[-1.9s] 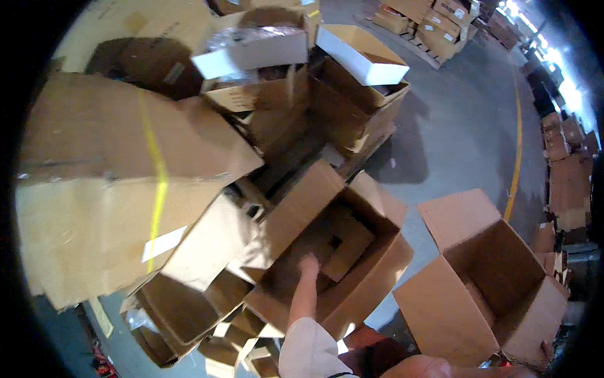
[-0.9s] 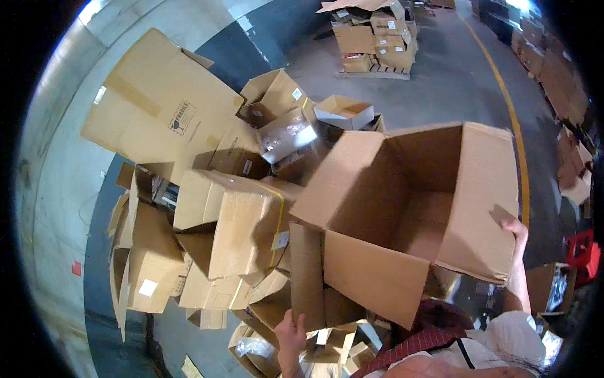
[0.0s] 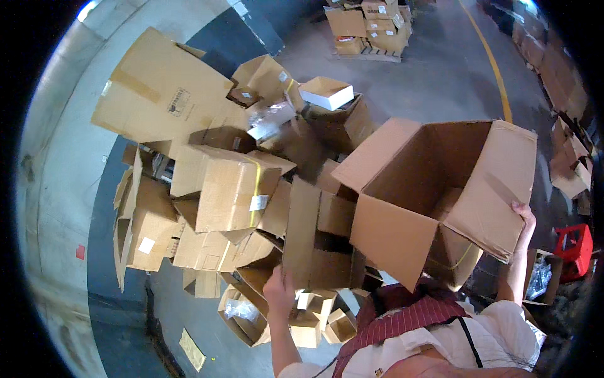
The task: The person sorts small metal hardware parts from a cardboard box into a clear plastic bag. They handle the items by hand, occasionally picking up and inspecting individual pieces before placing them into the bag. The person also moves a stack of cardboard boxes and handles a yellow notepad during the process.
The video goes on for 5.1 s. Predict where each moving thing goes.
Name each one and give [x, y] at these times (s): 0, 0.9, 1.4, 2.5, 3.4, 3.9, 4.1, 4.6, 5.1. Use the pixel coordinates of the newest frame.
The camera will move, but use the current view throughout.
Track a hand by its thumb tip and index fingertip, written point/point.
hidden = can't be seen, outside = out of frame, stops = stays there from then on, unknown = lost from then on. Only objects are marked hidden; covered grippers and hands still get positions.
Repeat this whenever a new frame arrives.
large open cardboard box: [439, 194] [473, 158] [446, 111] [339, 180] hidden hidden hidden hidden hidden
small brown cardboard box: [323, 238] [339, 192] hidden hidden hidden hidden hidden hidden hidden
shallow white cardboard box: [327, 93] [327, 93] [327, 92] [336, 373] outside outside outside outside outside
left hand: [290, 272]/[285, 266] [339, 167]/[333, 161] [335, 114]/[330, 112] [411, 372]/outside outside outside outside [491, 363]/[490, 364] [487, 364]/[490, 359]
right hand: [517, 206]/[513, 200] [521, 157]/[516, 157] [495, 120]/[494, 124] [381, 170]/[379, 176] outside outside outside outside outside

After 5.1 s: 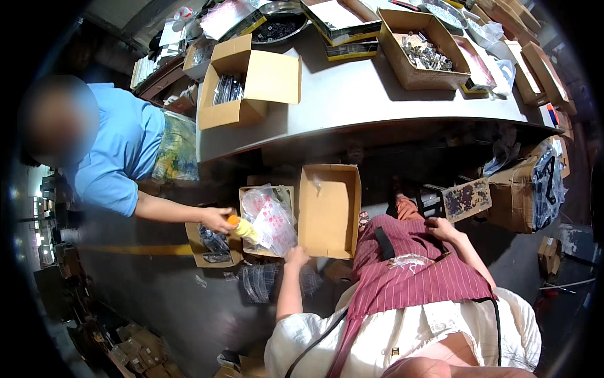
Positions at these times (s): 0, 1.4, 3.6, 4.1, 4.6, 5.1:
shallow white cardboard box: [328, 211] [331, 199] stops
cardboard box of metal parts: [422, 51] [419, 46] [447, 61] stops
large clear plastic bag: [503, 76] [503, 76] [471, 38] [457, 49] [470, 76] [465, 48]
left hand: [310, 257]/[305, 250] [393, 76]/[384, 73] [432, 84]/[417, 69] outside outside outside
right hand: [426, 230]/[425, 224] [444, 79]/[438, 67] [494, 29]/[487, 27] [476, 43]/[471, 40] [494, 74]/[491, 72] [492, 45]/[485, 43]

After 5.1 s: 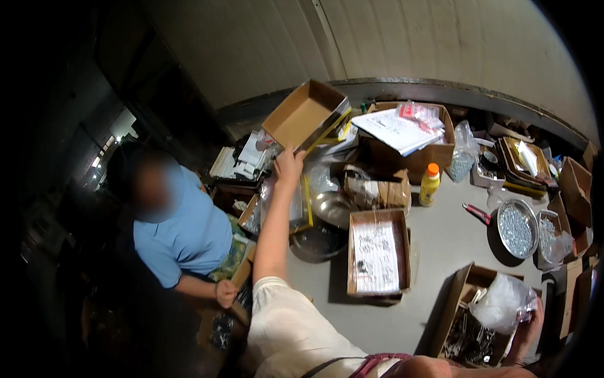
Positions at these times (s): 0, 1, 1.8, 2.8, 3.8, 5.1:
large clear plastic bag: [503, 303] [394, 331] [388, 328] [396, 262] [449, 346] [552, 233]
shallow black and yellow cardboard tray: [307, 118] [402, 364] [386, 345] [388, 348] [412, 357] [361, 328]
left hand: [300, 155]/[291, 151] [368, 377]/[355, 377] [360, 366]/[356, 363] [364, 366]/[343, 354] [445, 365]/[448, 346] [336, 348]/[329, 346]
right hand: [536, 300]/[532, 295] [431, 369]/[415, 357] [399, 322]/[398, 321] [445, 279]/[437, 272] outside/[491, 352] [494, 300]/[491, 289]

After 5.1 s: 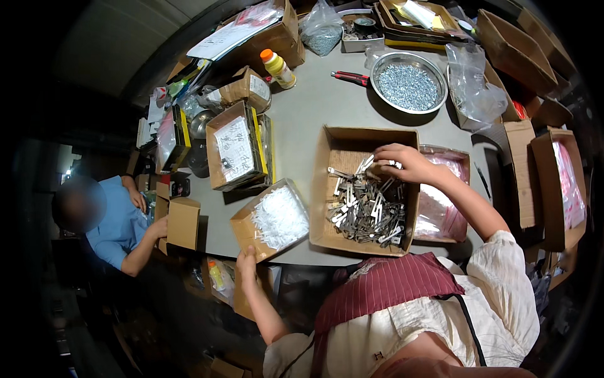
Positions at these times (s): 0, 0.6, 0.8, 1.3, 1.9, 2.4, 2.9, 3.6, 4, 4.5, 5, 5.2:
cardboard box of metal parts: [364, 191] [367, 193] [375, 199] stops
shallow black and yellow cardboard tray: [271, 221] [283, 223] [291, 222] [299, 202] stops
small clear zip bag: hidden hidden hidden hidden [464, 169] [431, 224] [363, 267] [289, 273] [281, 264] [279, 243] [285, 231] [290, 227]
left hand: [251, 245]/[250, 245] [281, 262]/[282, 258] [297, 260]/[299, 256] [320, 244]/[324, 251] [324, 237]/[322, 232] [413, 243]/[412, 225] [355, 264]/[357, 254] [297, 270]/[289, 271] [285, 263]/[280, 256] [289, 245]/[280, 238] [294, 232]/[286, 226] [299, 226]/[291, 221]
right hand: [389, 168]/[381, 154] [363, 260]/[351, 248] [376, 267]/[368, 256] [428, 205]/[427, 196] [466, 177]/[468, 182] [444, 233]/[439, 229] [376, 267]/[375, 267] [315, 277]/[297, 267] [303, 275]/[283, 266] [310, 204]/[310, 195] [312, 196]/[314, 193] [307, 193]/[316, 194]

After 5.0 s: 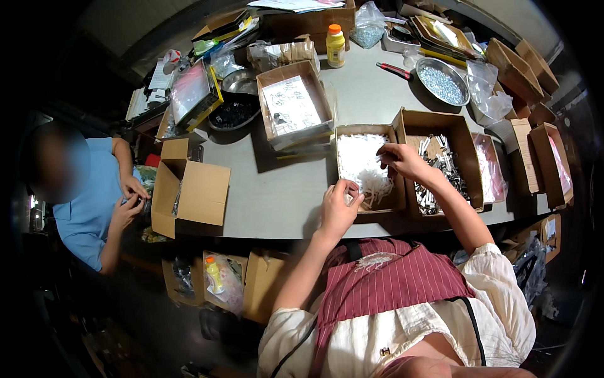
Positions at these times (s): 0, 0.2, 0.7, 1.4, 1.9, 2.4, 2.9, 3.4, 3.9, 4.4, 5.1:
small clear zip bag: [351, 197] [354, 192] [362, 184] [342, 190] [357, 184] [355, 186] [376, 184] [394, 182] [397, 183] [394, 175] [395, 161]
left hand: [362, 197]/[354, 190] [365, 191]/[357, 185] [374, 186]/[366, 176] [363, 190]/[357, 182] [378, 181]/[372, 176] [375, 184]/[370, 178] [395, 176]/[387, 170] [411, 183]/[406, 170] [420, 186]/[416, 171] [397, 170]/[397, 165] [399, 160]/[395, 149]
right hand: [382, 159]/[380, 158] [380, 155]/[384, 159] [377, 175]/[372, 173] [441, 142]/[441, 135] [443, 149]/[439, 144] [442, 142]/[437, 133] [432, 143]/[435, 138] [425, 195]/[410, 183] [442, 192]/[424, 176] [427, 174]/[422, 157] [427, 161]/[428, 155]

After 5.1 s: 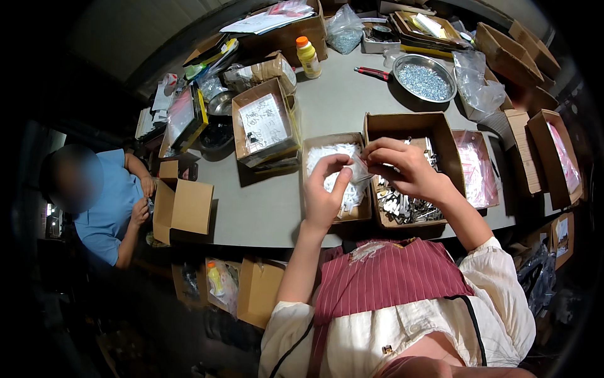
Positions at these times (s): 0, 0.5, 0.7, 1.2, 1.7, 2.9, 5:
small clear zip bag: [357, 171] [355, 185] [351, 195] [254, 239] [272, 275] stops
small clear zip bag: hidden hidden hidden hidden [474, 146] [336, 238] [338, 202]
left hand: [348, 171]/[346, 160] [351, 178]/[351, 178] [344, 191]/[342, 192] [240, 240]/[242, 242] [248, 279]/[245, 281] [321, 224]/[318, 225] [356, 203]/[352, 183]
right hand: [377, 170]/[376, 163] [363, 183]/[363, 169] [355, 194]/[356, 183] [358, 188]/[358, 184] [474, 144]/[480, 137] [348, 240]/[346, 234] [356, 201]/[339, 197]

